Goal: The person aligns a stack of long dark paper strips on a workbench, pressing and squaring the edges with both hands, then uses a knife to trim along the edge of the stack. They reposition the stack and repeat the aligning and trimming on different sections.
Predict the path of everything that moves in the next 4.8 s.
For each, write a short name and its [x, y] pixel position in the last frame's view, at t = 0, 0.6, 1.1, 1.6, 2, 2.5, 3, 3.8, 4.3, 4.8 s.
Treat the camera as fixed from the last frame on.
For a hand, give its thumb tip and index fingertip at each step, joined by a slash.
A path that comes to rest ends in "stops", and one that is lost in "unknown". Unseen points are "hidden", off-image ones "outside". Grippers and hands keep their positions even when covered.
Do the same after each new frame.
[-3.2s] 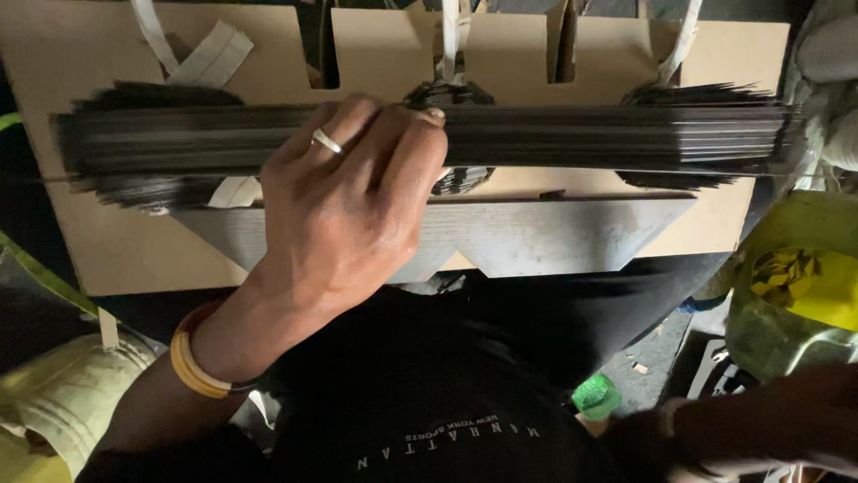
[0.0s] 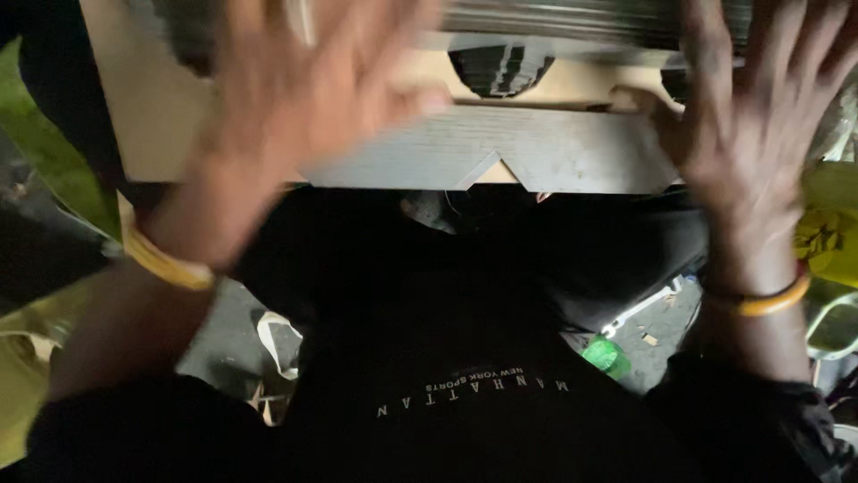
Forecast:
notched grey metal sheet: [499, 137] [499, 129] [488, 144] [579, 51] [567, 39] [524, 31] [532, 38] [520, 43] [506, 36] [494, 32]
left hand: [425, 93]/[390, 10] [476, 181]/[459, 91] [414, 175]/[436, 155] [492, 50]/[573, 5] [496, 45]/[547, 22] [466, 19]/[476, 35] [471, 24]/[493, 19] [467, 5]/[480, 2] unknown
right hand: [628, 110]/outside [527, 174]/[560, 105] [670, 167]/[646, 158] outside outside [833, 86]/[840, 38] [854, 85]/[847, 55] [848, 97]/outside [661, 77]/[639, 17] [645, 53]/[582, 47]

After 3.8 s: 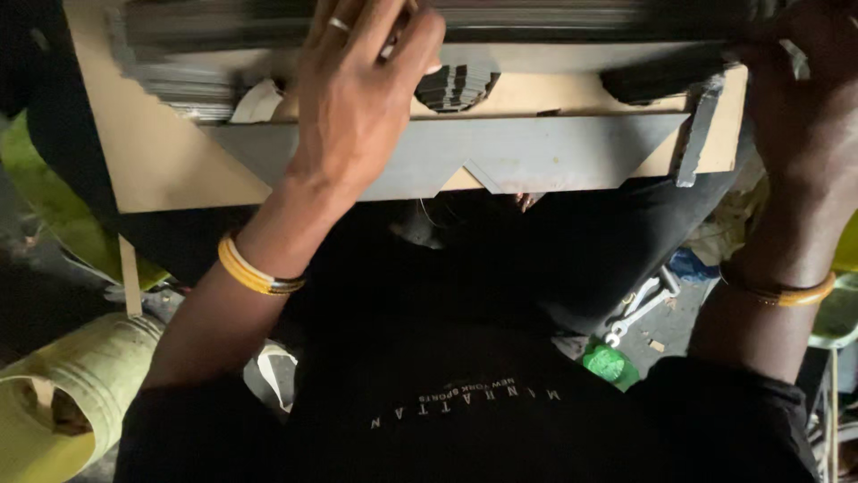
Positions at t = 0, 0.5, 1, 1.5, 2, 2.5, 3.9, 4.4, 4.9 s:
notched grey metal sheet: [463, 141] [463, 141] [463, 141] [463, 141] [458, 141] [463, 138] [402, 61] [429, 65] [448, 52]
right hand: [765, 79]/[768, 60] [596, 77]/[569, 30] [582, 59]/[523, 58] [550, 54]/[501, 50] [495, 186]/[508, 110] [493, 190]/[516, 120] [493, 93]/[500, 73] [525, 73]/[554, 42] [529, 81]/[565, 43]

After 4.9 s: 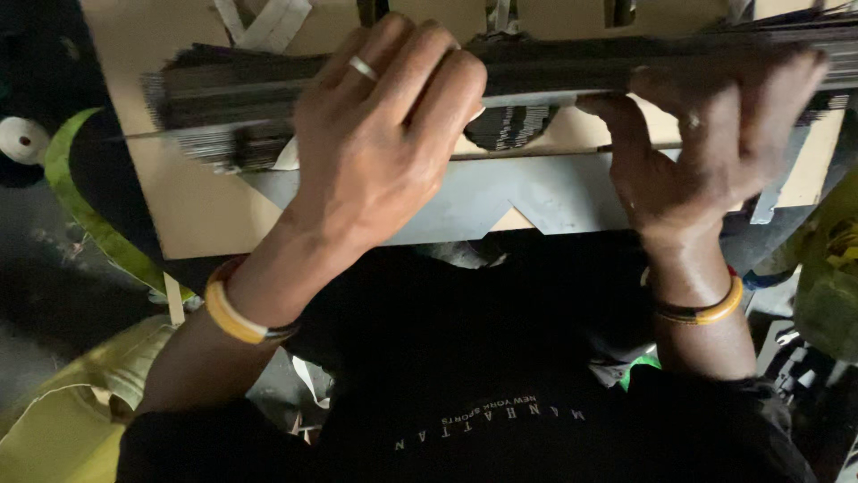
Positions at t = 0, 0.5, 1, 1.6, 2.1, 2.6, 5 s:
notched grey metal sheet: [512, 184] [512, 184] [512, 184] [512, 184] [517, 178] [513, 173] [546, 133]
left hand: [452, 87]/[445, 89] [410, 107]/[401, 4] [393, 117]/[375, 32] [393, 131]/[380, 50] [496, 220]/[466, 139] [487, 220]/[473, 141] [494, 119]/[597, 88]
right hand: [600, 119]/[650, 85] [632, 115]/[657, 50] [641, 135]/[644, 63] [634, 121]/[633, 50] [546, 215]/[583, 126] [544, 211]/[571, 146] outside

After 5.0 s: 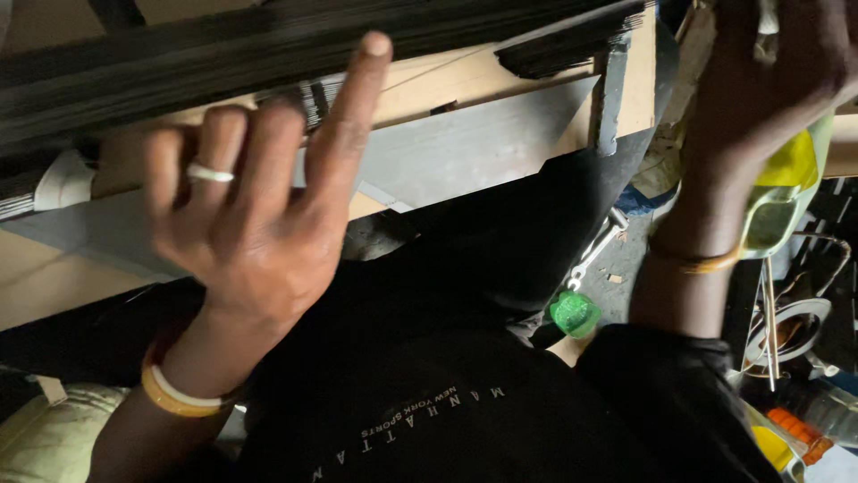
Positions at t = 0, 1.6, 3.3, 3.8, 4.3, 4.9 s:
notched grey metal sheet: [328, 113] [383, 91] [310, 61] [314, 60] [313, 61] [324, 56]
left hand: [274, 107]/[352, 55] [336, 129]/[350, 68] [224, 49]/[244, 48] [239, 44]/[239, 52] [225, 107]/[130, 23] [207, 125]/[132, 74]
right hand: [728, 5]/outside [629, 37]/[641, 39] unknown

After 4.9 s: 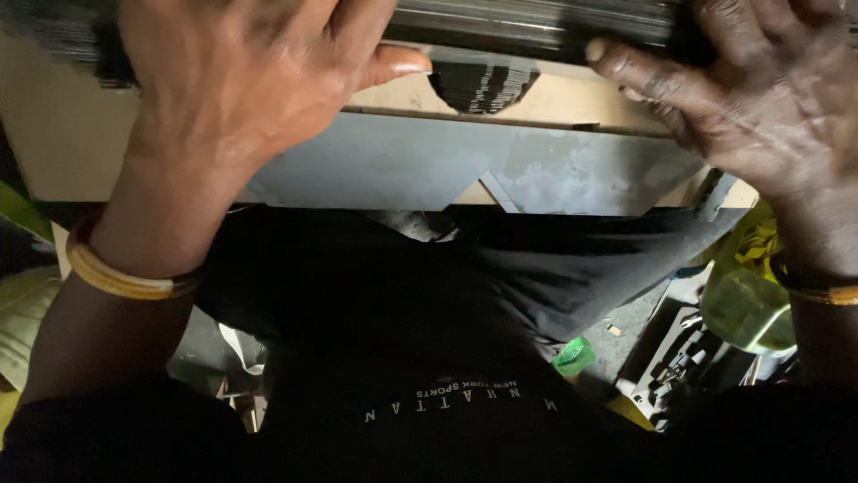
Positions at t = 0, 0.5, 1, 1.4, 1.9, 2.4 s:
left hand: [355, 78]/[304, 6] [348, 87]/outside [356, 84]/outside [370, 113]/[381, 9] [437, 203]/[429, 105] [430, 187]/[441, 147]
right hand: [667, 93]/[617, 66] [652, 90]/[596, 67] [633, 75]/[575, 71] [623, 95]/[594, 75] [506, 182]/[533, 123] [511, 198]/[569, 149]

